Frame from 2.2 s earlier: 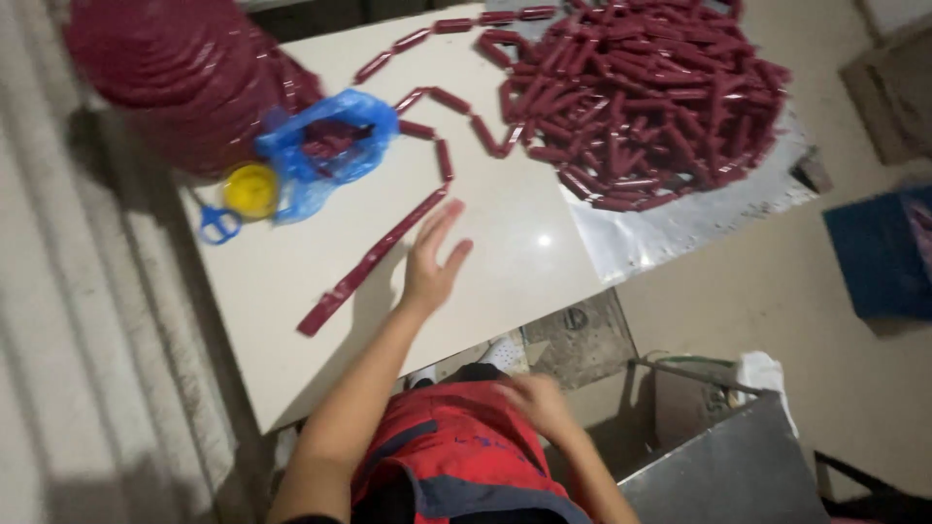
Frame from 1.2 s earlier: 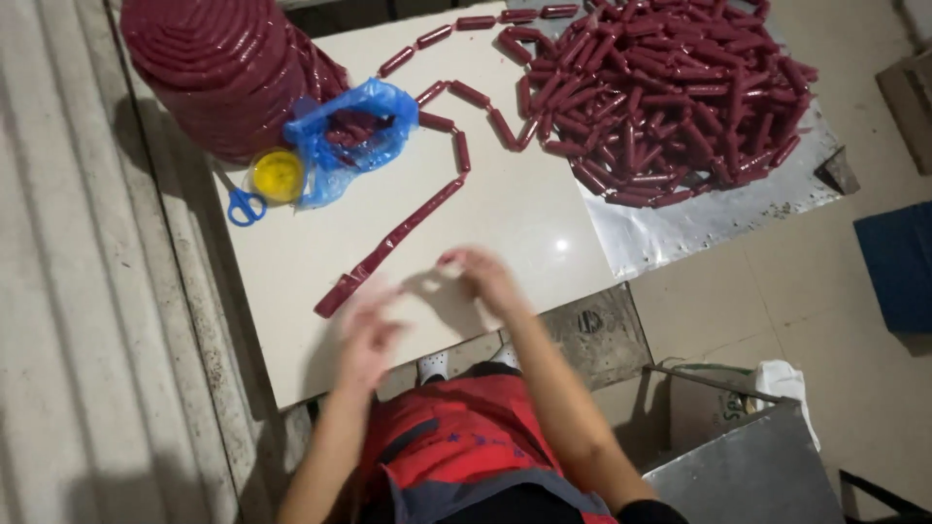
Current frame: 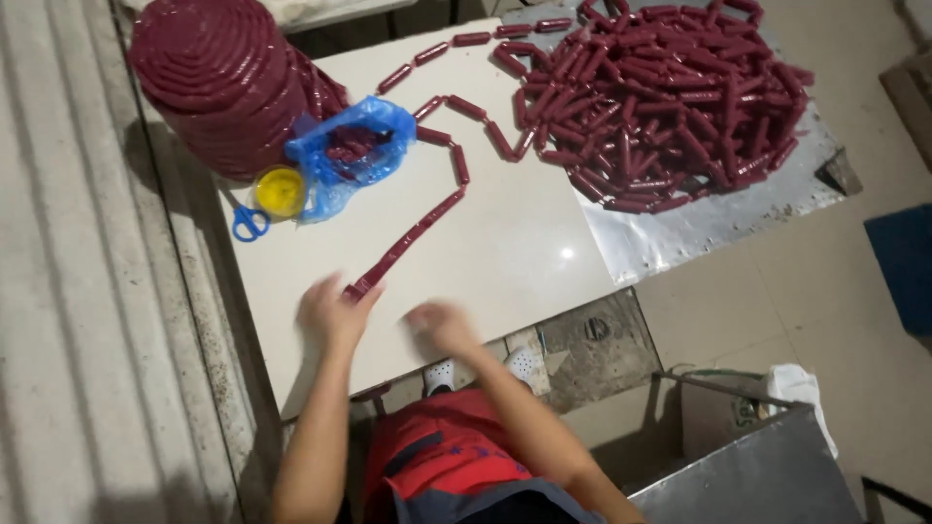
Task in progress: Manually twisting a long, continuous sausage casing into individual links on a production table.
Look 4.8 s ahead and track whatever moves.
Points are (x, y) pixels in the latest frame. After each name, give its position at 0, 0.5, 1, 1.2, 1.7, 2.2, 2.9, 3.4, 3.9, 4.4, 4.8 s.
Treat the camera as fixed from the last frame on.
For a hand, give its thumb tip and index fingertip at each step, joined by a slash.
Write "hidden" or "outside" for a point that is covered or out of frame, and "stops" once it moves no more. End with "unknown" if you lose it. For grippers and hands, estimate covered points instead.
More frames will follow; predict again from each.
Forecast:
dark red sausage strand: (411, 237) (434, 220) (437, 228) (442, 232) (432, 209) (414, 231) (414, 231) (446, 206) (425, 224) stops
left hand: (382, 283)/(346, 272) (431, 222)/(430, 220) (435, 227)/(437, 231) (447, 231)/(434, 229) (434, 212)/(424, 210) (352, 294)/(324, 289) (474, 336)/(480, 328) (440, 209)/(433, 203) (451, 328)/(451, 324) (416, 239)/(413, 230) (409, 315)/(383, 300)
right hand: (428, 319)/(417, 317) (614, 446)/(632, 476) (615, 497)/outside (608, 492)/(608, 522) (639, 476)/(646, 465) (432, 324)/(424, 321) (473, 304)/(468, 305) (658, 406)/(655, 399) (465, 285)/(461, 289) (600, 413)/(605, 429) (440, 309)/(439, 312)

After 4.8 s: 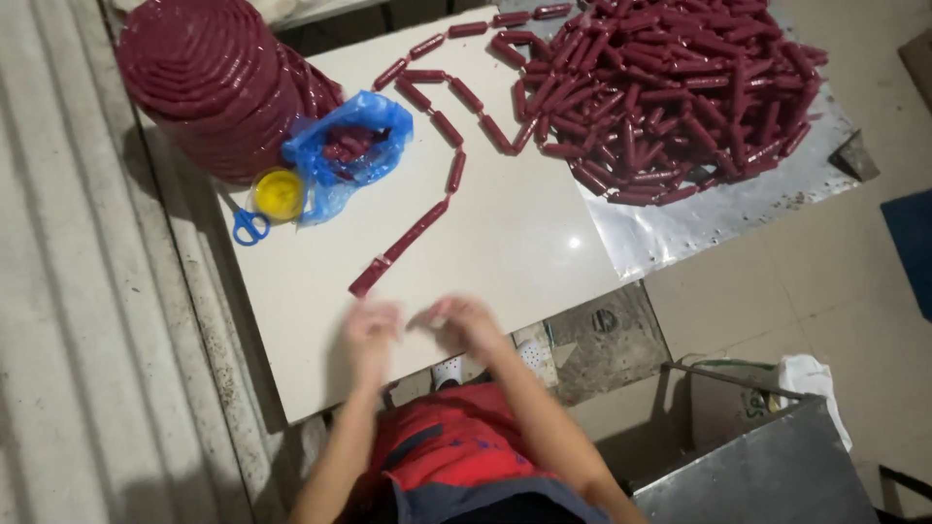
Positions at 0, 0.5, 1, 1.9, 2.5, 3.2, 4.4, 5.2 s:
dark red sausage strand: (417, 231) (425, 230) (436, 223) (449, 211) (425, 234) (416, 241) (435, 227) (430, 234)
left hand: (405, 322)/(379, 308) (411, 243)/(410, 239) (424, 240)/(425, 242) (441, 226)/(429, 221) (368, 278)/(361, 274) (359, 296)/(359, 300) (460, 254)/(450, 231) (406, 258)/(387, 255)
right hand: (435, 317)/(433, 321) (606, 427)/(613, 446) (584, 443)/(589, 468) (638, 479)/(637, 488) (617, 432)/(622, 448) (580, 397)/(586, 405) (583, 436)/(591, 433) (541, 316)/(538, 316)

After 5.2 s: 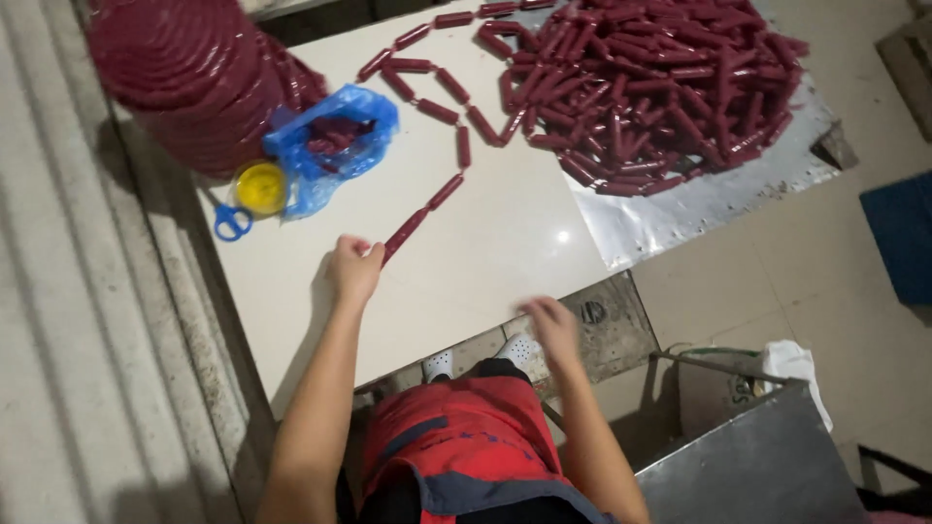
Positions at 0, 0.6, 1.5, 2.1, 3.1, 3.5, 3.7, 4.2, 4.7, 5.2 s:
dark red sausage strand: (414, 223) (411, 228) (433, 199) (414, 225) stops
left hand: (390, 247)/(371, 245) (462, 280)/(450, 269) (442, 225)/(421, 206) (397, 254)/(378, 244) (396, 283)/(352, 266) (402, 248)/(398, 240) (411, 255)/(396, 235) (383, 280)/(345, 267) (458, 350)/(459, 343) (394, 278)/(350, 269)
right hand: (527, 303)/(524, 304) (484, 343)/(496, 353) (589, 384)/(590, 379) (509, 313)/(506, 315) (421, 320)/(415, 327) (577, 396)/(578, 405) (520, 393)/(524, 398) (403, 317)/(399, 321) (460, 366)/(470, 370) (422, 317)/(413, 321)

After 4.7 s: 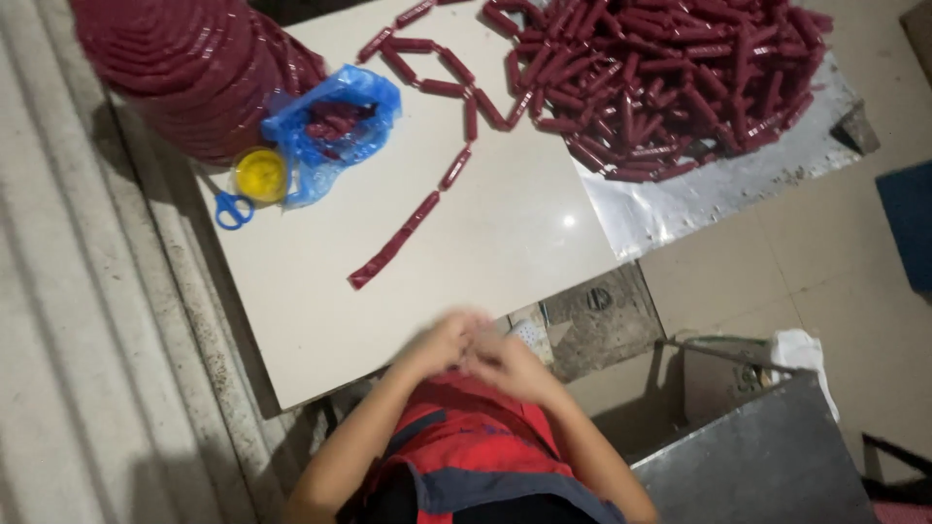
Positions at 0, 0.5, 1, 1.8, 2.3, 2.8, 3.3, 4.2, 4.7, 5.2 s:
dark red sausage strand: (419, 214) (420, 210) (428, 208) (432, 213) (424, 196) (423, 188) (430, 192) (434, 196) (437, 200) (441, 192)
left hand: (462, 340)/(464, 333) (398, 267)/(353, 258) (404, 233)/(405, 226) (426, 239)/(412, 239) (415, 220)/(409, 220) (376, 291)/(345, 276) (419, 218)/(416, 219) (485, 331)/(491, 319) (412, 237)/(377, 239) (432, 214)/(428, 213)
right hand: (465, 357)/(474, 362) (426, 308)/(417, 312) (579, 389)/(597, 413) (580, 474)/(581, 480) (623, 445)/(634, 446) (421, 306)/(418, 308) (620, 411)/(627, 419) (482, 290)/(482, 289) (489, 323)/(481, 330) (627, 404)/(625, 408)

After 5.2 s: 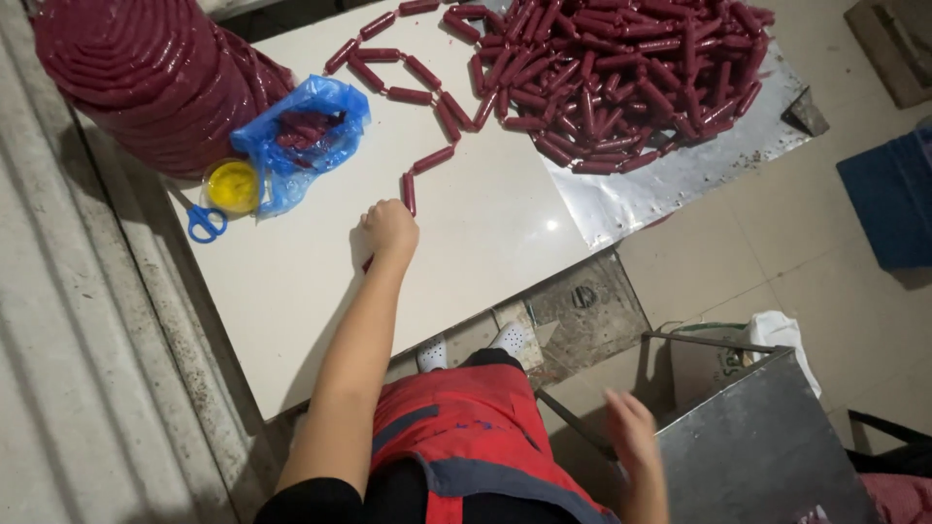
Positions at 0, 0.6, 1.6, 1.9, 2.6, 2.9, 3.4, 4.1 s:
left hand: (404, 219)/(400, 218) (450, 340)/(448, 323) (392, 277)/(369, 248) (364, 274)/(363, 241) (407, 227)/(391, 216) (435, 328)/(436, 318) (395, 232)/(364, 235) (404, 219)/(396, 218)
right hand: (610, 391)/(608, 396) (460, 287)/(452, 287) (464, 322)/(456, 328) (539, 321)/(532, 319) (586, 390)/(598, 394) (440, 278)/(436, 279) (477, 299)/(469, 304) (688, 448)/(694, 479)

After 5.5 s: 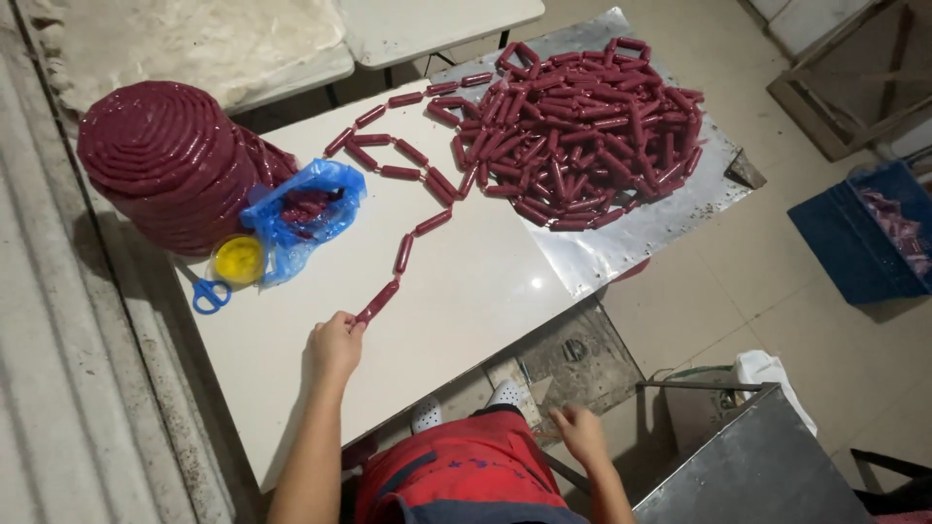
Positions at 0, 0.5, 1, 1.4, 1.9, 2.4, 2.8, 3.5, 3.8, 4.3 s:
left hand: (360, 323)/(356, 329) (364, 322)/(357, 331) (363, 333)/(357, 338) (362, 335)/(358, 339) (363, 315)/(364, 316) (381, 384)/(358, 370) (375, 316)/(368, 315) (379, 313)/(375, 312) (377, 313)/(377, 314) (391, 370)/(370, 357)
right hand: (549, 408)/(563, 428) (436, 358)/(431, 330) (406, 352)/(378, 332) (409, 342)/(375, 318) (564, 404)/(565, 408) (391, 341)/(381, 349) (501, 368)/(501, 374) (471, 416)/(480, 426) (562, 442)/(569, 444) (415, 341)/(410, 341)

